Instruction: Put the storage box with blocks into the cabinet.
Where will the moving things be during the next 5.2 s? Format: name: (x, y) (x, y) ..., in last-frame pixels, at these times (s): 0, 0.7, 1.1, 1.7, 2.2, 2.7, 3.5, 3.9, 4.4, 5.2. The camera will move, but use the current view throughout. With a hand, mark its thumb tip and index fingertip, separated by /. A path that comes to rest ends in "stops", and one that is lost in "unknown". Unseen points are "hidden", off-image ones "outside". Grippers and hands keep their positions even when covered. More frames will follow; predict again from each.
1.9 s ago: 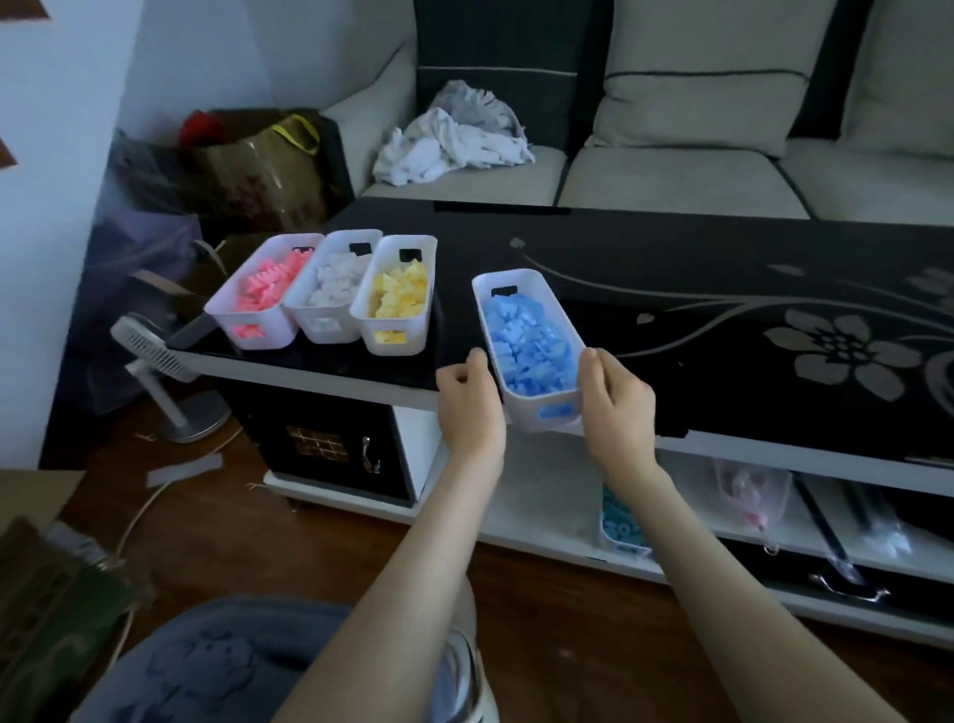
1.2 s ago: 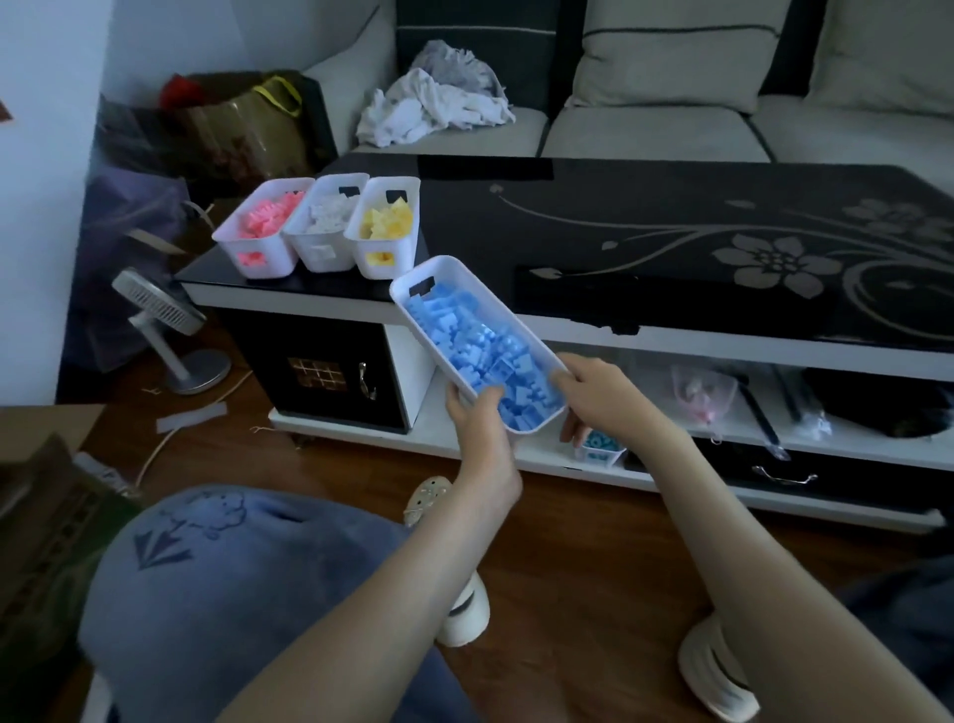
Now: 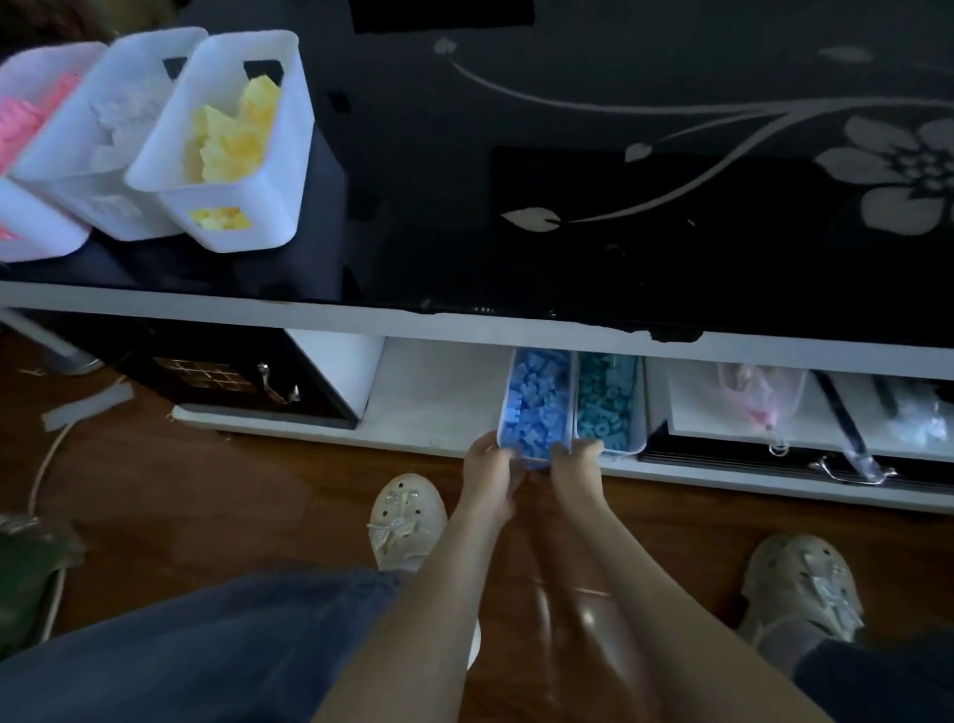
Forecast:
white box of yellow blocks: (231, 142) (231, 142) (231, 142) (241, 200) (246, 398) (305, 509) (444, 397) (468, 382) (407, 465) (407, 465)
left hand: (518, 457)/(521, 436) (518, 387)/(537, 384) (291, 272)/(342, 277) (218, 298)/(275, 324) (294, 420)/(239, 421) (346, 495)/(305, 488) (443, 444)/(452, 432) (453, 423)/(457, 398) (427, 393)/(442, 382) (125, 319)/(151, 318)
right hand: (562, 450)/(572, 448) (534, 393)/(512, 393) (288, 234)/(259, 131) (311, 186)/(344, 254) (405, 350)/(370, 285) (455, 456)/(423, 430) (489, 440)/(493, 407) (505, 430)/(519, 378) (441, 393)/(418, 384) (172, 233)/(143, 155)

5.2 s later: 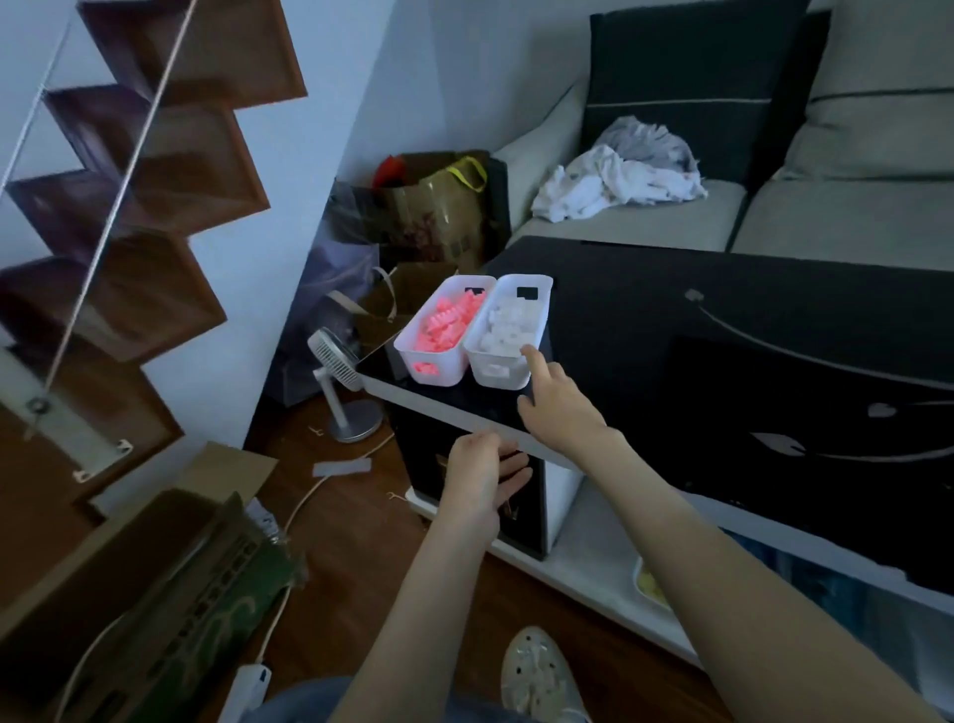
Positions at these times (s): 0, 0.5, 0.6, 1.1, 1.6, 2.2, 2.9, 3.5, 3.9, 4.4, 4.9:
white box of white blocks: (508, 329) (526, 411) (530, 428) (563, 592) (599, 592) (616, 546) (615, 524) stops
white box of pink blocks: (444, 328) (444, 328) (444, 328) (444, 328) (444, 328) (444, 328) (444, 328) (444, 328) (444, 328) (462, 330) (589, 399)
left hand: (499, 439)/(505, 441) (539, 443)/(518, 435) (548, 484)/(516, 458) (616, 642)/(553, 613) (629, 641)/(612, 624) (597, 602)/(593, 575) (594, 580)/(600, 568) (581, 485)/(597, 471) (531, 367)/(523, 354) (463, 357)/(454, 353) (513, 419)/(510, 438)
right hand: (525, 393)/(524, 349) (593, 439)/(599, 451) (613, 447)/(613, 427) (668, 622)/(622, 589) (671, 635)/(653, 607) (643, 611)/(639, 587) (629, 586)/(628, 576) (581, 506)/(579, 494) (549, 425)/(540, 412) (547, 409)/(541, 393) (635, 413)/(641, 380)

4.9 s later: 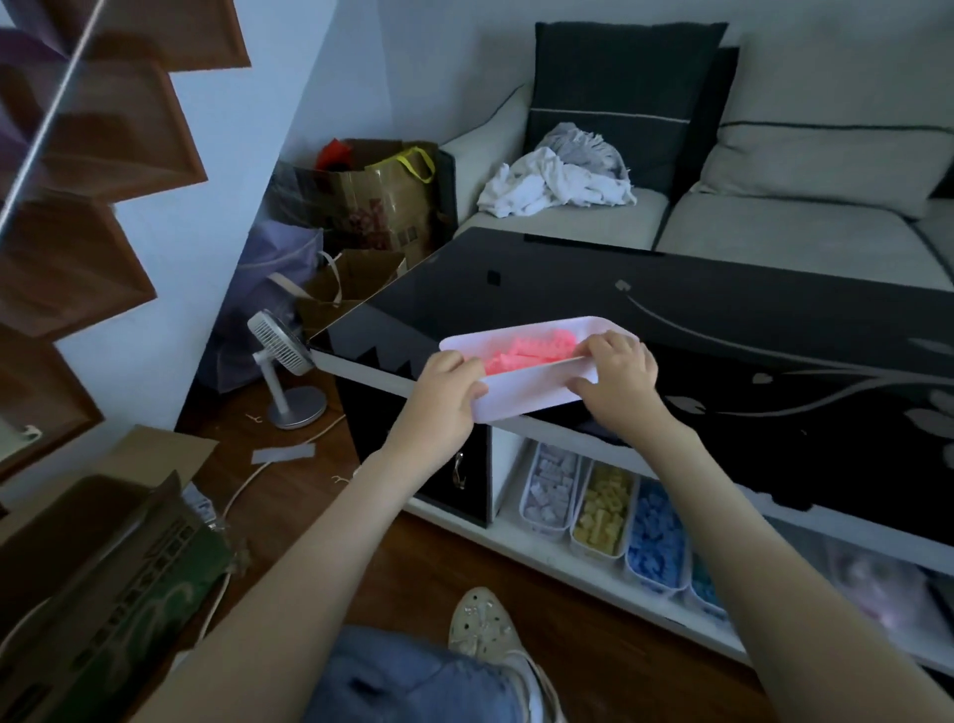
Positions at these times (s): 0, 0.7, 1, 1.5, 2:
white box of pink blocks: (534, 367) (589, 528) (621, 578) (667, 535) (655, 526)
left hand: (467, 381)/(465, 398) (534, 547)/(516, 538) (546, 560)/(540, 552) (597, 543)/(597, 494) (608, 555)/(602, 502)
right hand: (573, 377)/(578, 350) (642, 539)/(657, 555) (652, 592)/(675, 611) (690, 559)/(693, 557) (676, 553)/(675, 550)

